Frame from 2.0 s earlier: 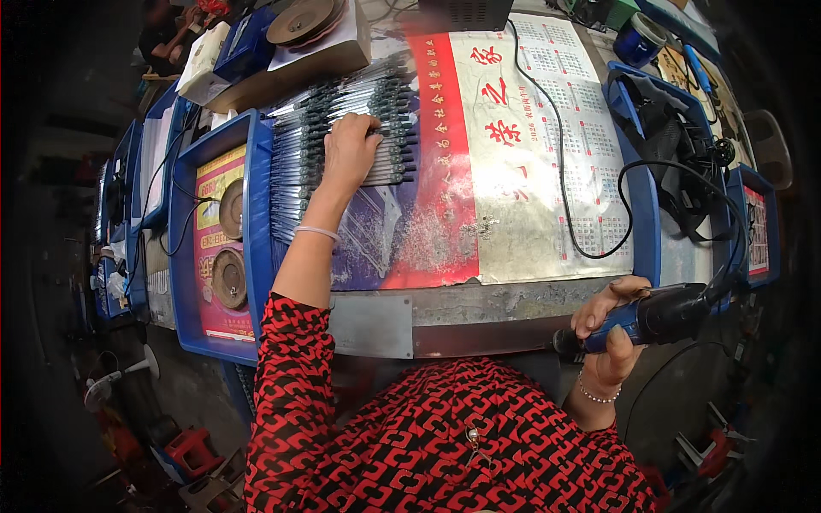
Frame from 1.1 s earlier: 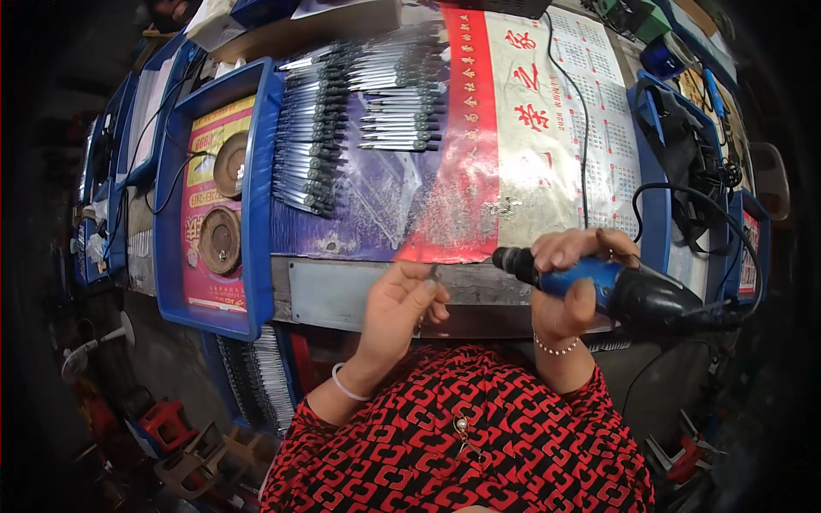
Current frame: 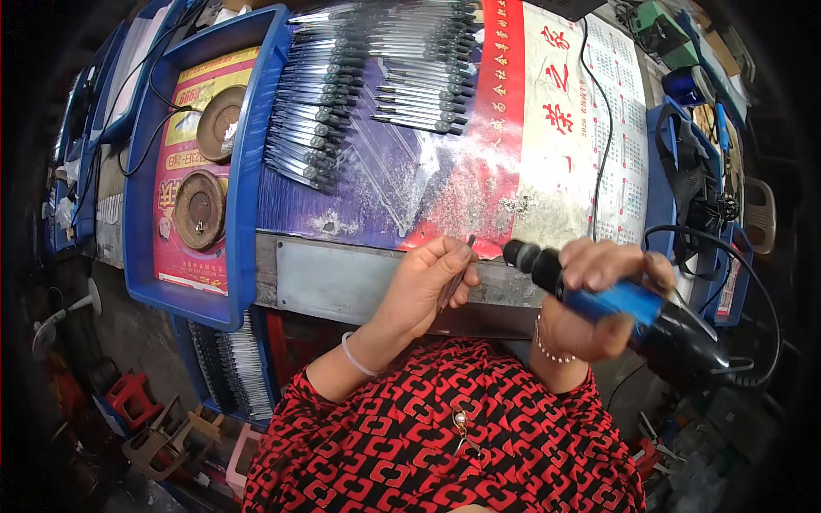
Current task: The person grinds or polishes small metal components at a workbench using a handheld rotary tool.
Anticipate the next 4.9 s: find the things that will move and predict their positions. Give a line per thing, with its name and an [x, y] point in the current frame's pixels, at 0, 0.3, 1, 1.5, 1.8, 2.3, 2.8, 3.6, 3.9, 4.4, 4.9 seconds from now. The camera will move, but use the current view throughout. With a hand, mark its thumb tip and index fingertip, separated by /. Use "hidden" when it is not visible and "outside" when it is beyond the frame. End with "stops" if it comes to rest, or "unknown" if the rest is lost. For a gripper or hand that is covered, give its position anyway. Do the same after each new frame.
blue and black corded rotary tool: [618, 309] [597, 253] [622, 364] [598, 440] [587, 459] [562, 468] [574, 466] [587, 461] [595, 452] [599, 438] [575, 420]
metal drawing compass with dark head: [455, 272] [450, 282] [453, 297] [447, 314] [447, 325] [454, 318] [461, 318] [451, 335] [454, 335] [463, 334] [438, 350]
left hand: [461, 248]/[471, 259] [451, 256]/[465, 264] [451, 270]/[451, 281] [438, 285]/[462, 304] [437, 292]/[464, 312] [446, 296]/[466, 308] [454, 295]/[473, 308] [438, 315]/[462, 324] [437, 313]/[465, 326] [465, 327]/[462, 325] [442, 356]/[442, 344]
right hand: [626, 337]/[664, 254] [578, 239]/[613, 191] [637, 405]/[688, 314] [591, 477]/[651, 409] [561, 495]/[638, 428] [516, 487]/[595, 449] [531, 487]/[607, 452] [550, 479]/[619, 437] [557, 472]/[626, 424] [567, 463]/[634, 413] [552, 443]/[617, 389]

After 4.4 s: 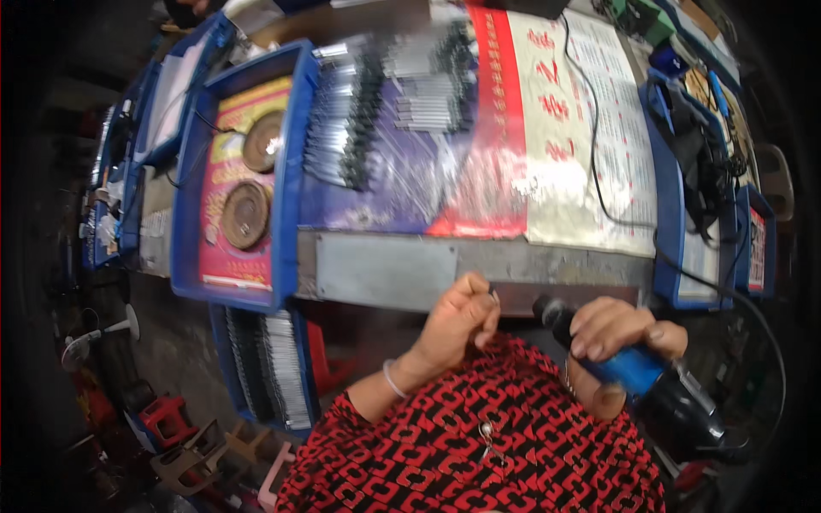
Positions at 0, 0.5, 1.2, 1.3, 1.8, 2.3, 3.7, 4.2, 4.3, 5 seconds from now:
blue and black corded rotary tool: [631, 369] [606, 364] [577, 346] [559, 323] [515, 292] [516, 299] [493, 363] [500, 364] [500, 369] [509, 368]
metal drawing compass with dark head: [489, 305] [470, 335] [480, 326] [481, 325] [482, 323] [482, 323] [488, 323] stops
left hand: [490, 296]/[488, 299] [474, 340]/[474, 330] [482, 325]/[485, 324] [484, 325]/[487, 324] [479, 320]/[487, 325] [483, 321]/[492, 337] [492, 325]/[496, 344] [495, 328]/[507, 335] stops
right hand: [602, 408]/[663, 332] [585, 395]/[642, 320] [524, 351]/[554, 302] [507, 334]/[526, 286] [494, 315]/[501, 288] [493, 325]/[499, 295] [475, 408]/[497, 362] [483, 407]/[501, 359] [483, 412]/[500, 363] [491, 412]/[515, 359]

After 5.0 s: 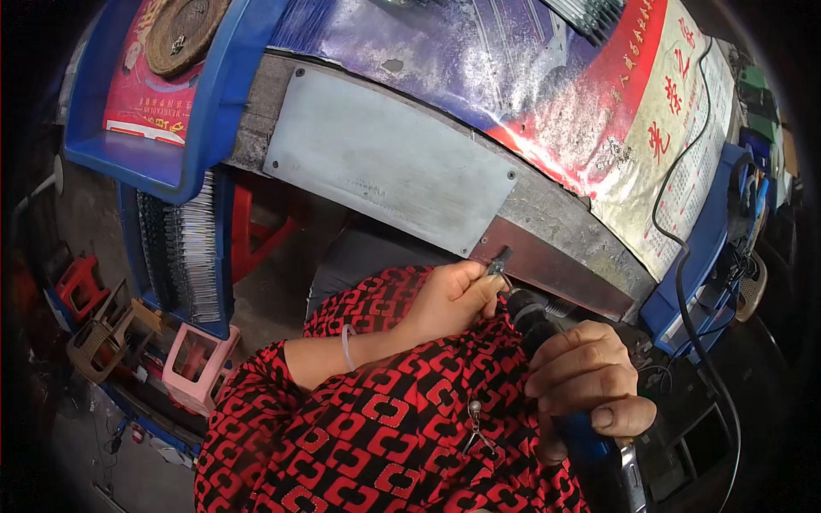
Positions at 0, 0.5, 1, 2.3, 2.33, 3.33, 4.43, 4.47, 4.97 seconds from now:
blue and black corded rotary tool: [582, 418] [580, 415] [584, 418] [583, 220] [577, 210] [573, 224] stops
metal drawing compass with dark head: [494, 272] [494, 271] [495, 273] [493, 279] [496, 281] [513, 260] [496, 280] [496, 280] [508, 273]
left hand: [498, 281]/[505, 290] [499, 278]/[502, 292] [501, 279]/[499, 299] [489, 289]/[507, 288] [493, 291]/[509, 288] [511, 267]/[521, 247] [501, 284]/[509, 270] [503, 284]/[512, 272] [505, 272]/[510, 263]
right hand: [533, 452]/[601, 418] [538, 451]/[599, 416] [541, 454]/[598, 419] [557, 234]/[609, 200] [556, 231]/[604, 199] [478, 293]/[475, 296] [471, 311]/[471, 314] [472, 310]/[472, 313] [486, 298]/[473, 306]

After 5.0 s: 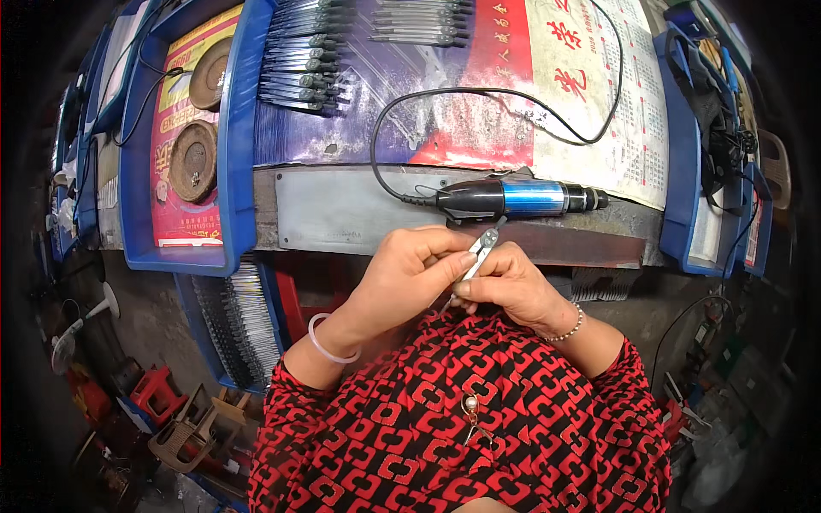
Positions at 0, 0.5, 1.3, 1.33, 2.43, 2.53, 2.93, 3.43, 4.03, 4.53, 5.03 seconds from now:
blue and black corded rotary tool: [522, 198] [522, 198] [518, 197] [519, 196] [531, 348] [527, 346] [524, 351] [524, 342] [528, 343] [527, 346] [547, 228]
metal drawing compass with dark head: [475, 260] [472, 276] [438, 257] [440, 259] [481, 269] stops
left hand: [468, 259]/[475, 252] [465, 275]/[481, 263] [431, 266]/[449, 260] [432, 268]/[447, 261] [483, 273]/[494, 287] [485, 273]/[492, 291] [485, 274]/[493, 291] [486, 274]/[495, 293] [487, 277]/[500, 291] [486, 276]/[497, 292] [487, 271]/[493, 266]
right hand: [463, 287]/[457, 298] [466, 304]/[461, 315] [538, 217]/[541, 177] [539, 213]/[541, 169] [513, 402]/[564, 338] [511, 396]/[560, 339] [489, 389]/[538, 343] [494, 385]/[544, 327] [504, 401]/[548, 326] [499, 395]/[536, 322] [520, 262]/[511, 212]

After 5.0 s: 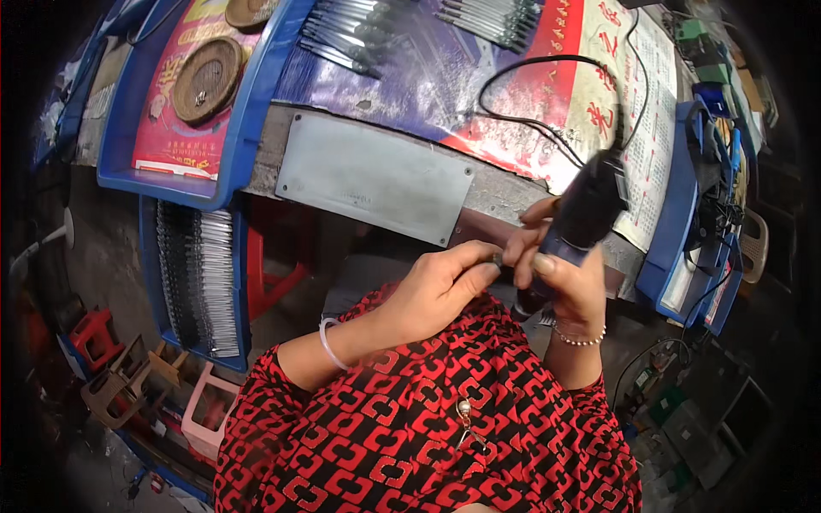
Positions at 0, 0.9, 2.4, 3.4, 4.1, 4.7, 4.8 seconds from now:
blue and black corded rotary tool: [567, 239] [607, 252] [600, 261] [634, 268] [627, 259] [627, 268] [628, 260]
metal drawing compass with dark head: [493, 262] [540, 274] [528, 282] [571, 272] [563, 263] [330, 245] [238, 266]
left hand: [495, 267]/[498, 264] [538, 270]/[537, 279] [528, 279]/[534, 274] [537, 278]/[562, 269] [529, 269]/[557, 254] [331, 254]/[327, 236] [241, 273]/[240, 263]
right hand: [542, 263]/[534, 216] [590, 273]/[568, 227] [593, 276]/[570, 233] [630, 281]/[608, 239] [626, 266]/[596, 228] [644, 271]/[629, 205] [645, 265]/[627, 194]

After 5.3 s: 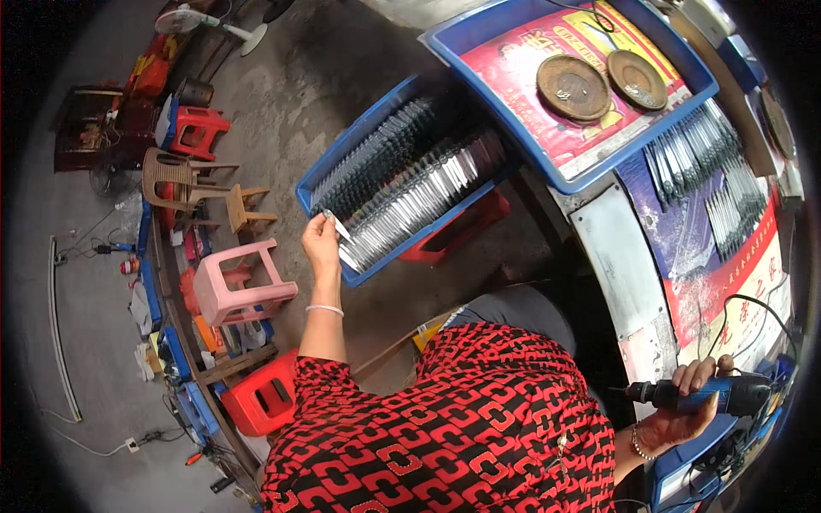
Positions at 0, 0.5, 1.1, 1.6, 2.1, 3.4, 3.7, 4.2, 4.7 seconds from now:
blue and black corded rotary tool: [700, 394] [698, 387] [693, 384] [710, 427] [685, 478] [703, 467] [713, 450] [730, 408] [734, 413]
metal drawing compass with dark head: [337, 226] [357, 236] hidden hidden hidden hidden hidden hidden hidden
metal drawing compass with dark head: hidden hidden hidden hidden hidden [674, 344] [650, 342] [656, 342] [665, 336]
left hand: [332, 217]/[330, 213] [351, 229]/[347, 224] [366, 229]/[353, 218] [390, 188]/[387, 172] [731, 216]/[737, 213] [683, 344]/[684, 339] [659, 334]/[659, 336] [665, 338]/[660, 343] [681, 328]/[677, 333]
right hand: [712, 397]/[724, 353] [707, 389]/[716, 344] [702, 385]/[710, 343] [711, 440]/[725, 406] [680, 489]/[696, 462] [708, 470]/[720, 452] [718, 450]/[730, 442] [733, 398]/[745, 397] [735, 412]/[748, 402]

